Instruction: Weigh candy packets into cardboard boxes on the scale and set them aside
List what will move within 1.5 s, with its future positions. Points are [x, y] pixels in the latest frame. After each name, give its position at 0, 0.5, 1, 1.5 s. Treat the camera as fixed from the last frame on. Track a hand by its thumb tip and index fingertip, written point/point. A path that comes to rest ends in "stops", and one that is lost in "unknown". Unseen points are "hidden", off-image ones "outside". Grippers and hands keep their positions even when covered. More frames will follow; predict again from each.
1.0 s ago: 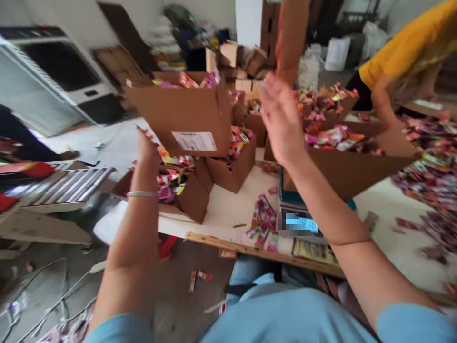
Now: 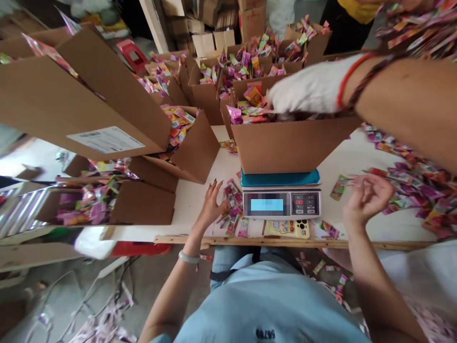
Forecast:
left hand: [228, 200]/[225, 183] [237, 219]/[232, 190] [231, 218]/[224, 193] [228, 217]/[219, 195]
right hand: [358, 183]/[367, 180] [349, 191]/[359, 187] [406, 156]/[429, 137] [328, 72]/[331, 63]

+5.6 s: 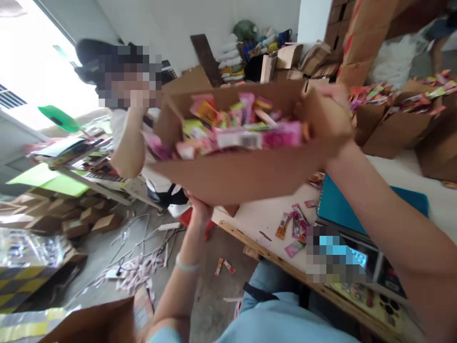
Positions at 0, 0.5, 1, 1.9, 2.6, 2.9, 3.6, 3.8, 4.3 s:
small bunch of pink candy packets: [294, 227] [294, 227] [294, 227] [290, 217] outside hidden hidden hidden hidden

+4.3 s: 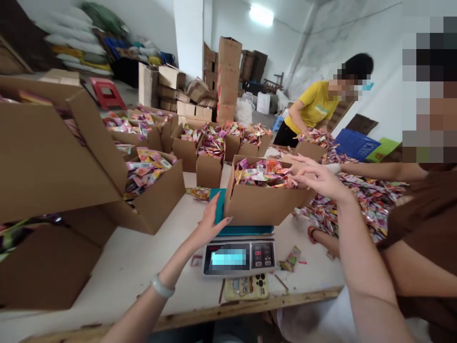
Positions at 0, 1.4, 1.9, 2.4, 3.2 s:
open cardboard box of candy: [266, 193] [169, 249] [128, 250] [124, 240] [124, 240]
right hand: [296, 177]/[299, 184] [209, 206]/[199, 197] unknown

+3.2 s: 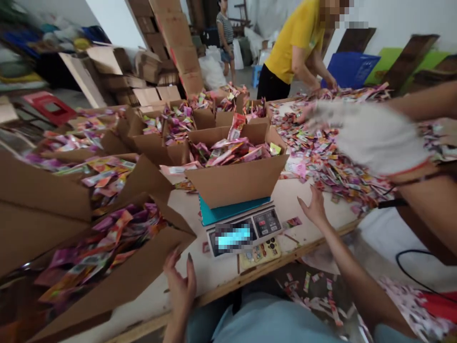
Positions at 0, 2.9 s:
left hand: [191, 260]/[179, 251] [196, 253]/[189, 241]
right hand: [299, 198]/[309, 187] [324, 95]/[332, 81]

